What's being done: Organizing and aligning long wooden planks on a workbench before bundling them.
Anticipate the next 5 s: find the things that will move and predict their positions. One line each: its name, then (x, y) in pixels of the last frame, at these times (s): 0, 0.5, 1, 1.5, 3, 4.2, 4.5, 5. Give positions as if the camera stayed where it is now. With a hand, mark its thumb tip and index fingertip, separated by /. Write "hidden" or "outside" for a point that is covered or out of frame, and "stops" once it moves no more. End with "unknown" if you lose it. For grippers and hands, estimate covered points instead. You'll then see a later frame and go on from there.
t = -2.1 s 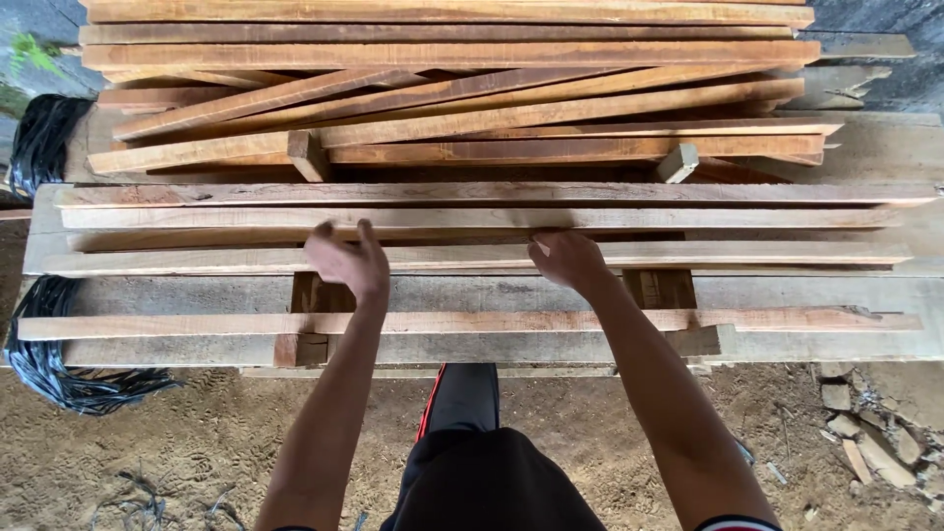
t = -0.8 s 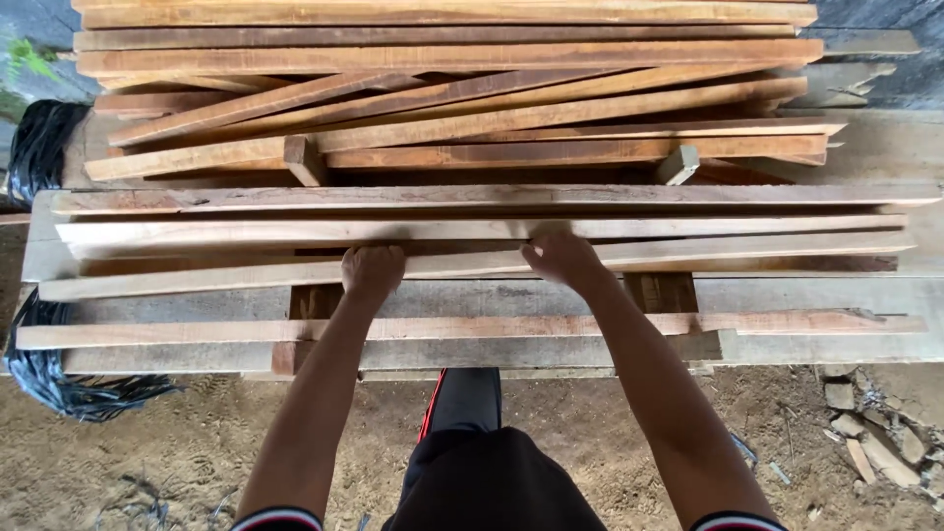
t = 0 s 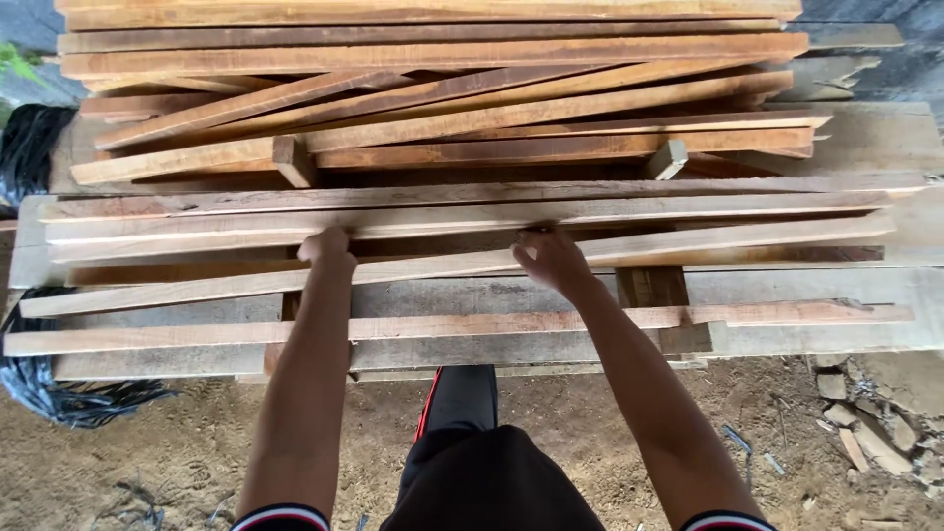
left hand: (340, 242)/(322, 245) (329, 230)/(328, 233) (332, 229)/(328, 235) (338, 222)/(344, 222) (343, 227)/(332, 236) (285, 228)/(293, 231) (283, 223)/(291, 230) (278, 230)/(286, 227)
right hand: (513, 250)/(522, 245) (518, 249)/(524, 239) (513, 246)/(524, 231) (512, 261)/(528, 230) (540, 240)/(550, 229) (541, 221)/(563, 223) (528, 190)/(540, 174) (519, 235)/(523, 187)

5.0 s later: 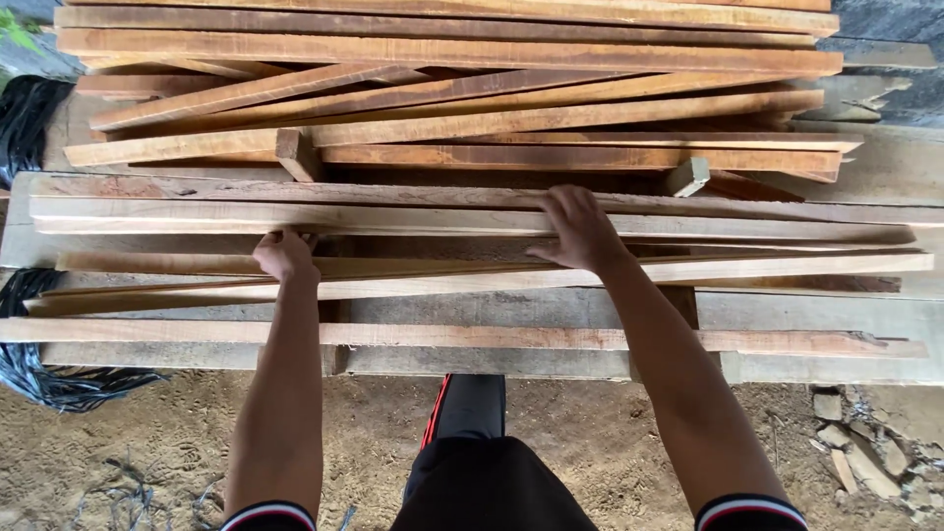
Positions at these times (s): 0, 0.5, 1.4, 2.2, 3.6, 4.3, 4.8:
left hand: (286, 229)/(294, 227) (288, 230)/(292, 219) (340, 218)/(293, 205) (370, 254)/(355, 245) (408, 287)/(408, 277) (402, 287)/(400, 265) (408, 302)/(410, 288)
right hand: (530, 249)/(538, 201) (541, 237)/(540, 213) (546, 237)/(548, 217) (569, 277)/(576, 263) (569, 297)/(574, 287) (552, 291)/(558, 265) (559, 314)/(563, 304)

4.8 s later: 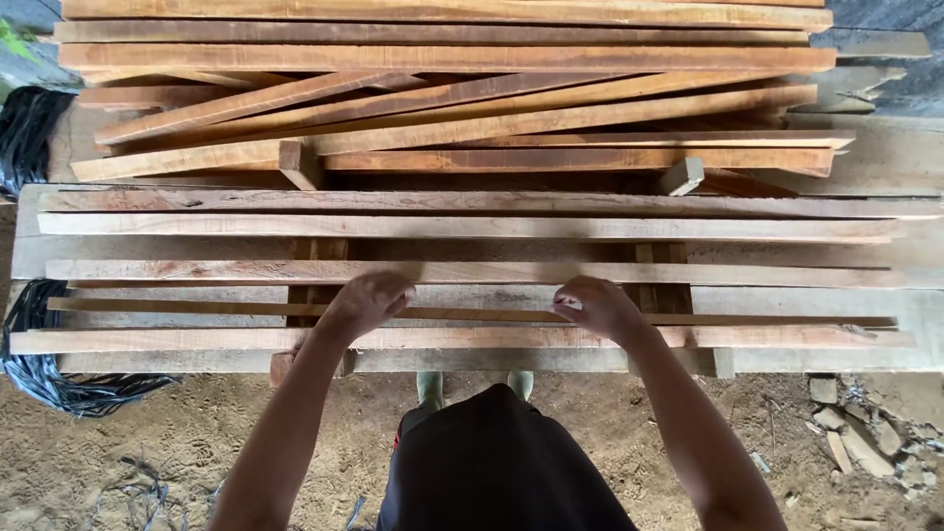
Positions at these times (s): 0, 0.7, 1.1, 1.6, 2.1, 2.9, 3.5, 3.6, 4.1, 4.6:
pale long wooden plank: (475, 314) (483, 278) (482, 274) (480, 288) (478, 316) stops
light wooden plank: (475, 273) (475, 273) (475, 273) (481, 304) hidden hidden hidden hidden hidden hidden
left hand: (408, 299)/(410, 286) (393, 294)/(393, 268) (397, 284)/(400, 261) (384, 298)/(379, 279) (395, 307)/(382, 311) (390, 318)/(380, 313) (390, 319)/(382, 294) (393, 321)/(388, 297) (371, 301)/(360, 308) (388, 347)/(383, 303)
right hand: (556, 309)/(560, 299) (585, 291)/(587, 265) (582, 289)/(580, 263) (594, 306)/(599, 294) (585, 305)/(594, 317) (588, 322)/(595, 309) (606, 317)/(600, 300) (606, 321)/(600, 302) (607, 307)/(629, 310) (598, 343)/(607, 306)

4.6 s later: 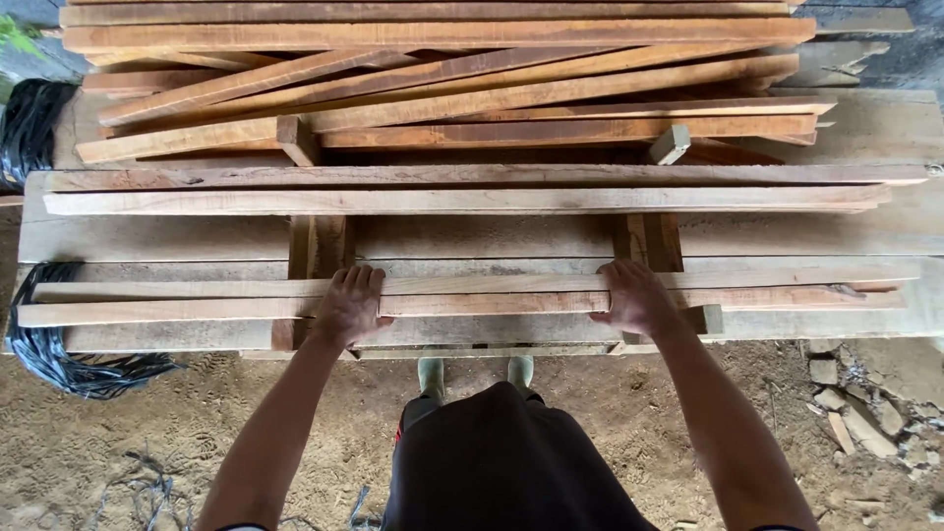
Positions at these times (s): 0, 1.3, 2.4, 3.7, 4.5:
stack of whitish wooden planks: (469, 199) (469, 199) (475, 212) (469, 253) (463, 276)
left hand: (386, 322)/(379, 277) (385, 243)/(377, 240) (375, 215)/(381, 232) (379, 249)/(365, 259) (446, 266)/(427, 279)
right hand: (594, 314)/(603, 277) (606, 229)/(613, 229) (624, 205)/(657, 223) (577, 258)/(599, 251) (541, 272)/(562, 280)

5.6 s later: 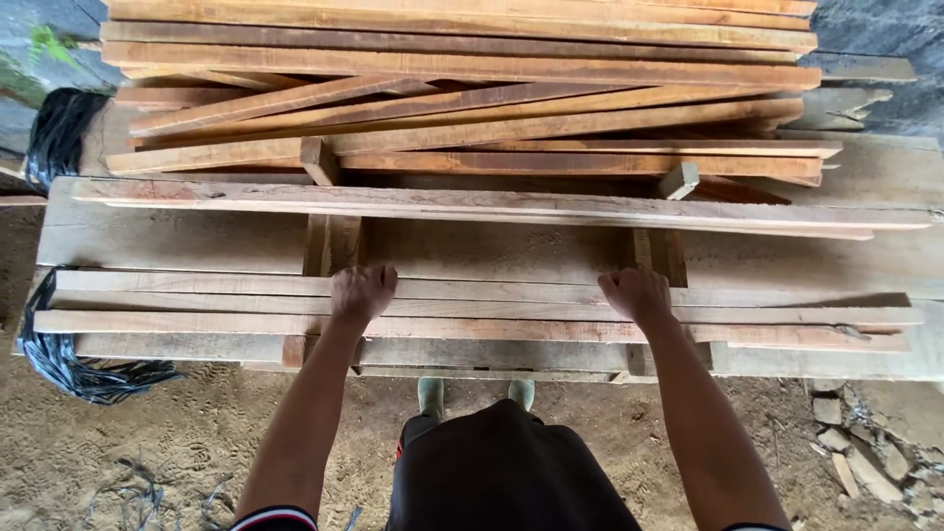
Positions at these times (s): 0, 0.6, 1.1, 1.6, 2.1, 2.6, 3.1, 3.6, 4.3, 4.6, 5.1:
rough bark-edged wooden plank: (499, 202) (500, 200) (500, 210) (496, 217) (497, 240) (501, 262) (491, 245) (502, 255) (500, 255) (499, 259) (482, 265)
left hand: (391, 270)/(380, 292) (409, 220)/(409, 179) (415, 230)/(403, 204) (413, 236)/(408, 211) (427, 250)/(406, 239) (421, 256)/(406, 260) (421, 253)/(398, 233) (411, 262)/(405, 245) (405, 256)/(394, 250) (394, 249)/(388, 259) (409, 240)/(396, 255)
right hand: (601, 280)/(614, 300) (595, 232)/(598, 194) (577, 229)/(603, 217) (584, 233)/(598, 223) (567, 234)/(592, 237) (579, 262)/(593, 270) (589, 257)/(599, 238) (591, 265)/(594, 246) (594, 257)/(602, 250) (599, 253)/(606, 255) (554, 253)/(568, 273)

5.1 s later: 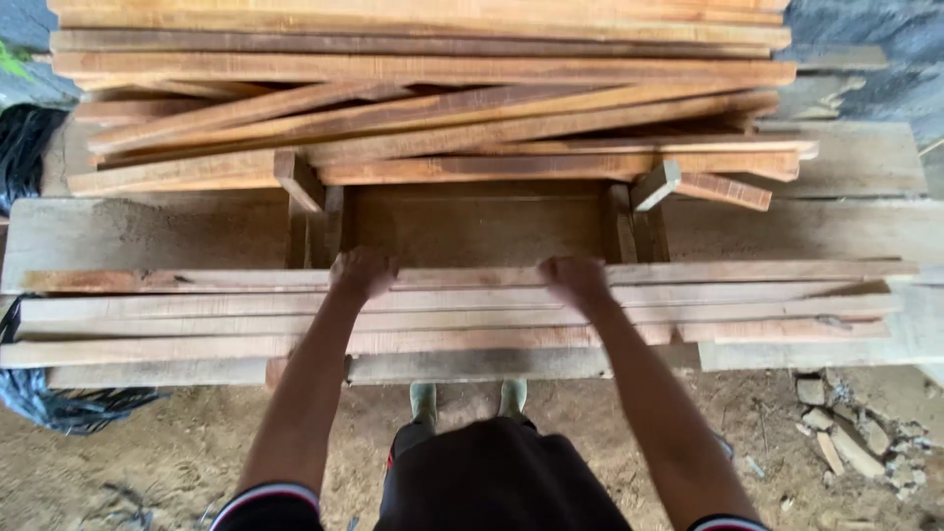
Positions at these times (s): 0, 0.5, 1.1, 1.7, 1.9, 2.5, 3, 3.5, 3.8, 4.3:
rough bark-edged wooden plank: (472, 277) (474, 275) (477, 274) (463, 264) (451, 266) (453, 270) (395, 269) (402, 275) (395, 273) (355, 274)
left hand: (396, 255)/(384, 269) (406, 251)/(391, 271) (365, 245)/(360, 248) (300, 256)/(292, 249) (252, 271)/(240, 256) (241, 276)/(232, 260) (199, 278)/(161, 267) (180, 278)/(171, 250) (95, 271)/(85, 252) outside/(15, 247)
right hand: (545, 264)/(559, 283) (526, 258)/(531, 251) (534, 254)/(542, 258) (537, 246)/(545, 252) (531, 252)/(542, 254) (365, 268)/(381, 262) (344, 266)/(364, 266) (342, 269)/(357, 263) (278, 279)/(324, 266) (217, 279)/(256, 267)

